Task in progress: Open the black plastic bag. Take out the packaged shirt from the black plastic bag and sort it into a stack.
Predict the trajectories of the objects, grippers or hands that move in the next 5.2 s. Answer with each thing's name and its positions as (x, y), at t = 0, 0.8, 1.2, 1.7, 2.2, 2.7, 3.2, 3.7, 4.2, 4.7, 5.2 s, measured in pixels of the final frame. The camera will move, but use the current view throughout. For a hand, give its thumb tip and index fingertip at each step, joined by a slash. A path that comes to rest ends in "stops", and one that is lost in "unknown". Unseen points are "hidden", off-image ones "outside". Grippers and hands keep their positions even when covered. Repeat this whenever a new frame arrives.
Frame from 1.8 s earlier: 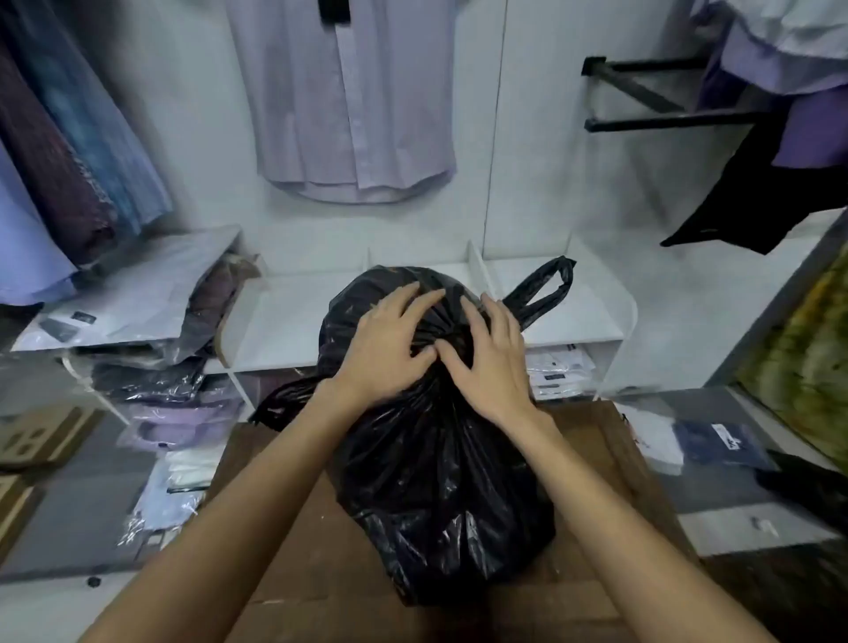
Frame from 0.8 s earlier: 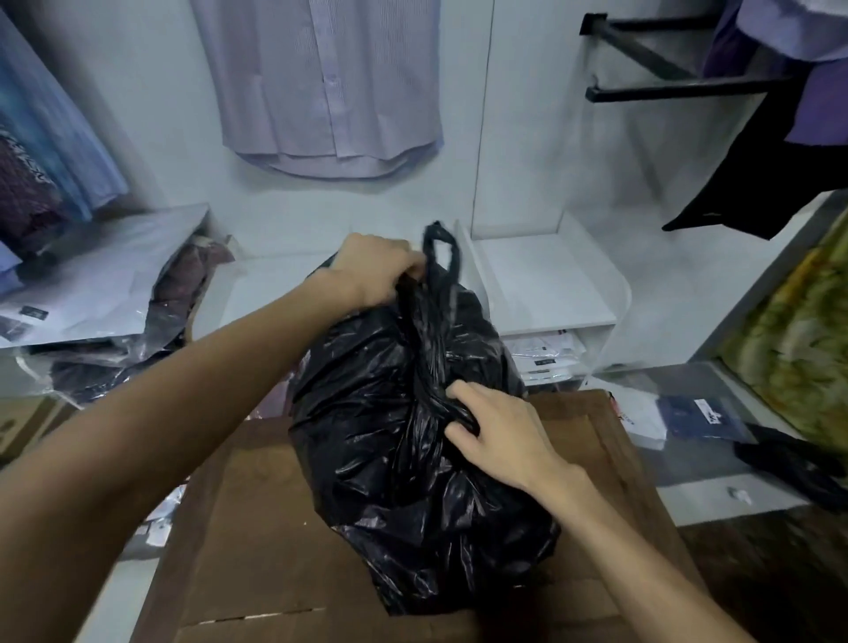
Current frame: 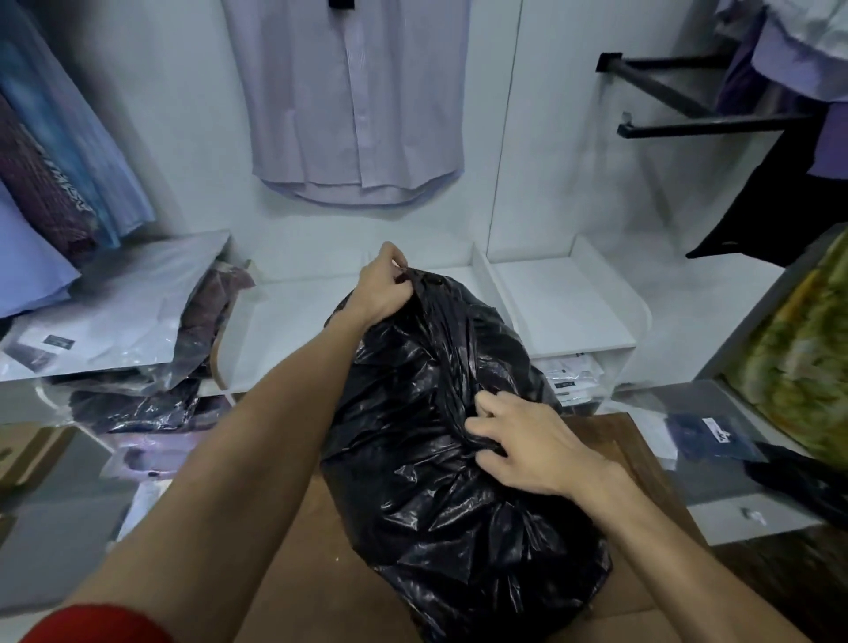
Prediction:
black plastic bag: (450, 464) (462, 456) (465, 454) (461, 459) (455, 456) (457, 446) (466, 473) (485, 503) (496, 513) (504, 515) (535, 542)
packaged blue polo shirt: hidden hidden (441, 357) (441, 357) (441, 357) (441, 357) (441, 357) (441, 357) (451, 381) (429, 367) (434, 367)
left hand: (408, 285)/(405, 273) (429, 304)/(433, 288) (426, 306)/(414, 266) (363, 267)/(376, 273) (326, 293)/(322, 309) (399, 322)/(405, 301) (467, 523)/(463, 442) (431, 529)/(461, 515) (457, 413)/(469, 390) (402, 337)/(438, 318) (447, 416)/(447, 387)
right hand: (477, 452)/(482, 444) (459, 314)/(453, 281) (459, 306)/(424, 279) (485, 344)/(477, 321) (505, 266)/(516, 310) (466, 300)/(472, 288) (545, 526)/(486, 433) (594, 496)/(555, 464) (508, 438)/(491, 409) (459, 410)/(455, 408) (471, 435)/(477, 425)

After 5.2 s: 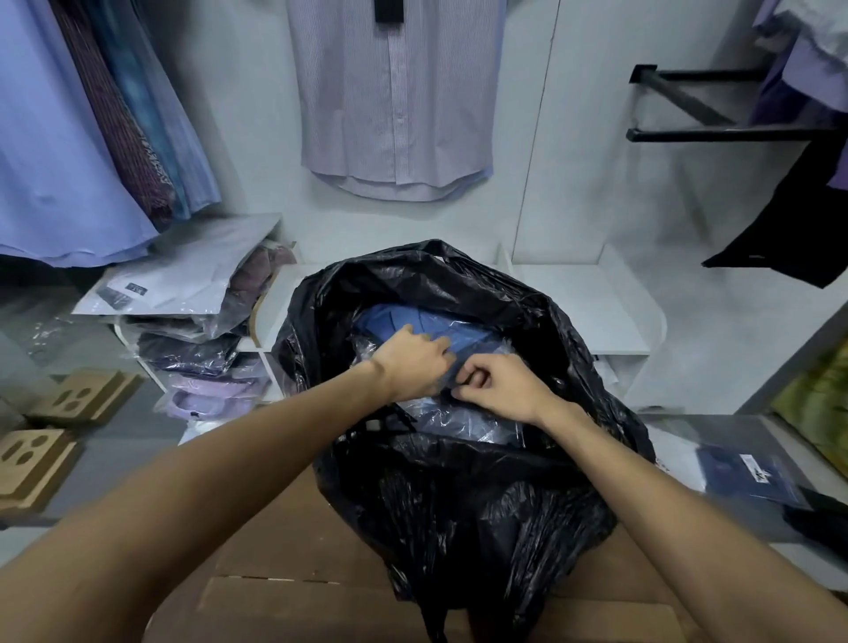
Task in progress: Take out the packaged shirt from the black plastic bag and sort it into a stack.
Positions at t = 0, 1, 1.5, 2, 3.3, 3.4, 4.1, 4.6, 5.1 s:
packaged blue polo shirt: (431, 337) (463, 296) (239, 404) (276, 559) (302, 559) stops
packaged indigo polo shirt: hidden hidden (448, 351) (448, 351) (463, 367) (466, 365) (457, 289) (407, 261) (355, 281)
left hand: (435, 379)/(439, 355) (422, 259)/(421, 245) (186, 369)/(161, 338) (233, 550)/(198, 528) (447, 391)/(453, 364) (455, 385)/(452, 368) (402, 148)/(402, 166) (388, 234)/(391, 228) (287, 238)/(305, 240)
right hand: (453, 397)/(460, 390) (522, 197)/(526, 171) (286, 394)/(290, 340) (311, 536)/(289, 466) (503, 375)/(499, 344) (497, 377)/(493, 342) (502, 324)/(503, 302) (452, 253)/(478, 225) (375, 244)/(371, 221)

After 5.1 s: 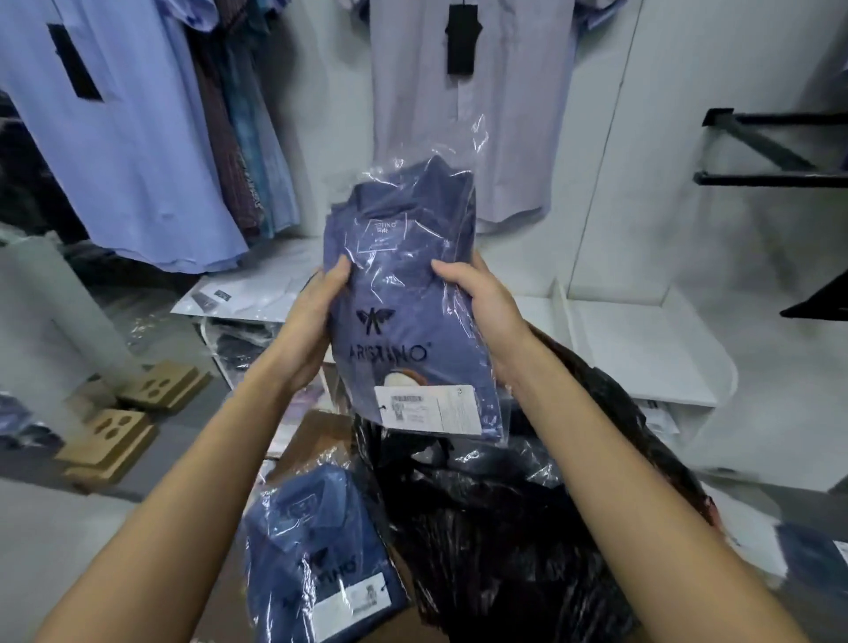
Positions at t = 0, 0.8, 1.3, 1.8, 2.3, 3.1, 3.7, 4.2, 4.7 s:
packaged indigo polo shirt: (411, 302) (304, 552) (289, 566) (333, 552) (333, 552) (333, 552) (333, 552) hidden hidden
packaged light blue polo shirt: (450, 386) (450, 386) (450, 386) (450, 386) (445, 370) (563, 384) (356, 387) (296, 550) (298, 555)
left hand: (356, 260)/(370, 264) (271, 529)/(249, 533) (269, 505)/(242, 485) (432, 378)/(451, 362) (487, 389)/(491, 391) (539, 353)/(546, 352) (329, 339)/(320, 320) (256, 532)/(220, 502) (259, 484)/(225, 445)
right hand: (432, 270)/(430, 249) (337, 513)/(342, 464) (290, 506)/(293, 472) (456, 371)/(453, 360) (536, 433)/(534, 409) (629, 365)/(630, 333) (405, 371)/(421, 343) (337, 506)/(314, 463) (316, 486)/(308, 458)

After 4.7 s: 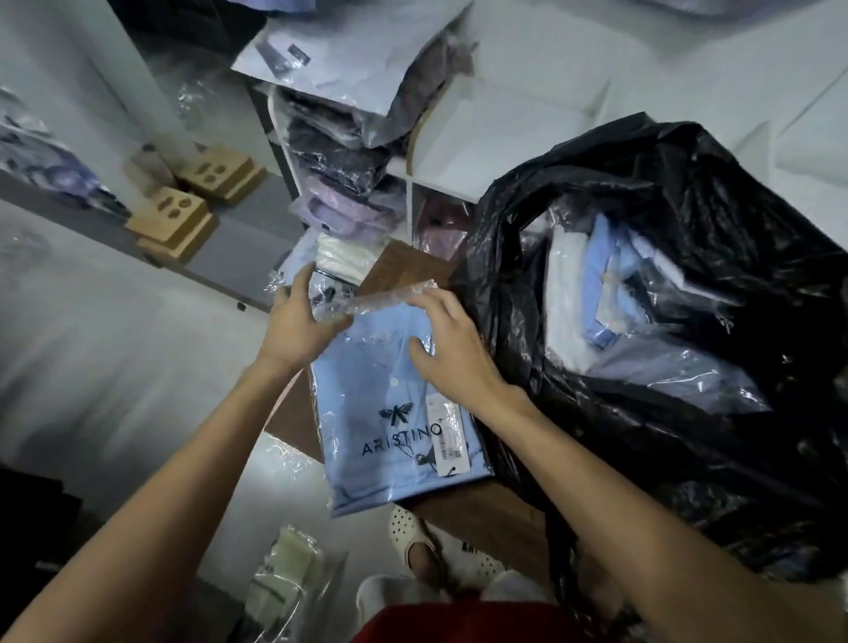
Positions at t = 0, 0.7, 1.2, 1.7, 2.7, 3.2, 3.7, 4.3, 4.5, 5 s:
black plastic bag: (669, 411) (669, 411) (682, 405) (659, 403) (678, 429) stops
packaged light blue polo shirt: (395, 404) (444, 425) stops
packaged checked shirt with white collar: (669, 272) (718, 290) (760, 269) (770, 276) outside outside (676, 121) (376, 399) (377, 399) (416, 419)
left hand: (351, 318)/(312, 265) (665, 289)/(700, 287) (724, 260)/(747, 241) (719, 267)/(692, 262) outside (806, 12)/outside outside (322, 359)/(270, 289) (332, 368)/(296, 305) (495, 236)/(494, 195)
right hand: (419, 339)/(412, 305) (738, 330)/(752, 283) (820, 292)/outside (766, 316)/(802, 241) outside outside (669, 166)/(687, 114) (441, 364)/(428, 296) (446, 376)/(420, 323) (523, 270)/(506, 236)

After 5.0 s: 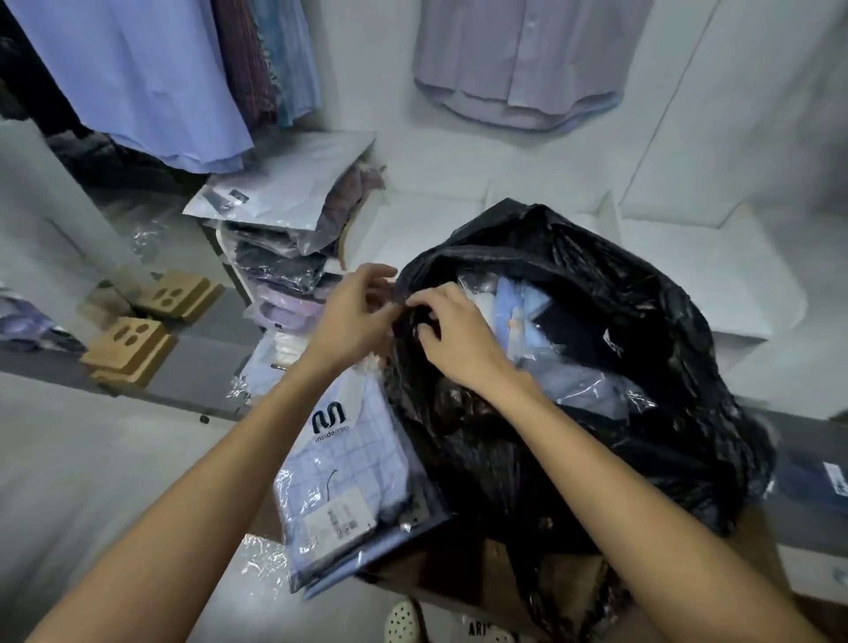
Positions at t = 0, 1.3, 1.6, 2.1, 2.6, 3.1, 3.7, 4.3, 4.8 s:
packaged black shirt: (580, 334) (612, 301) (605, 274) (602, 254) (576, 260) (644, 180) (426, 186) (319, 453) (325, 456)
left hand: (399, 306)/(393, 277) (598, 227)/(589, 228) (562, 180)/(557, 181) (590, 198)/(551, 196) (612, 180)/(556, 211) (538, 153)/(475, 138) (362, 203)/(356, 184) (273, 454)/(260, 442) (304, 378)/(275, 358)
right hand: (426, 328)/(409, 305) (558, 331)/(609, 275) (630, 284)/(627, 273) (636, 156)/(628, 144) (621, 85)/(647, 94) (670, 95)/(654, 120) (471, 215)/(490, 166) (375, 402)/(373, 347) (351, 345)/(342, 313)

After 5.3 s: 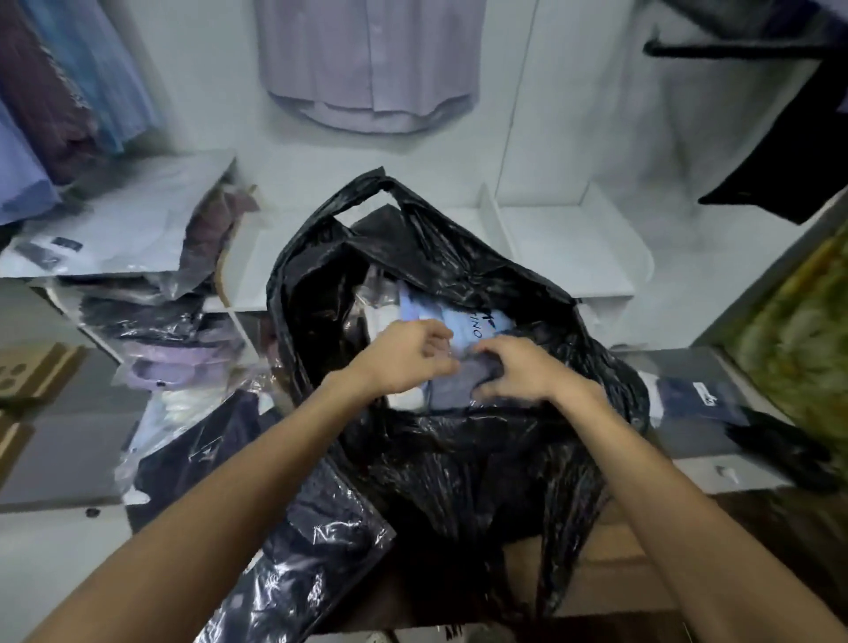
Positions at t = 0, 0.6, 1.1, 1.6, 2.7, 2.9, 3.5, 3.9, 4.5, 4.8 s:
packaged grey polo shirt: (461, 381) (504, 320) (502, 216) (504, 236) (283, 309) (218, 431) (235, 528) (260, 517) stops
packaged sky blue shirt: (474, 325) (474, 325) (474, 325) (474, 325) (474, 325) (474, 325) (474, 325) (474, 325) (488, 339) (446, 353)
left hand: (461, 368)/(448, 347) (490, 241)/(463, 223) (442, 257)/(456, 218) (414, 264)/(410, 244) (242, 292)/(213, 268) (175, 406)/(136, 392) (199, 503)/(128, 493) (283, 330)/(284, 307) (438, 312)/(468, 305) (422, 309)/(453, 318)
right hand: (473, 400)/(468, 359) (532, 290)/(535, 276) (543, 157)/(514, 108) (573, 132)/(572, 94) (317, 299)/(327, 249) (252, 400)/(260, 357) (249, 481)/(242, 413) (318, 352)/(296, 316) (479, 365)/(467, 366) (402, 421)/(392, 418)

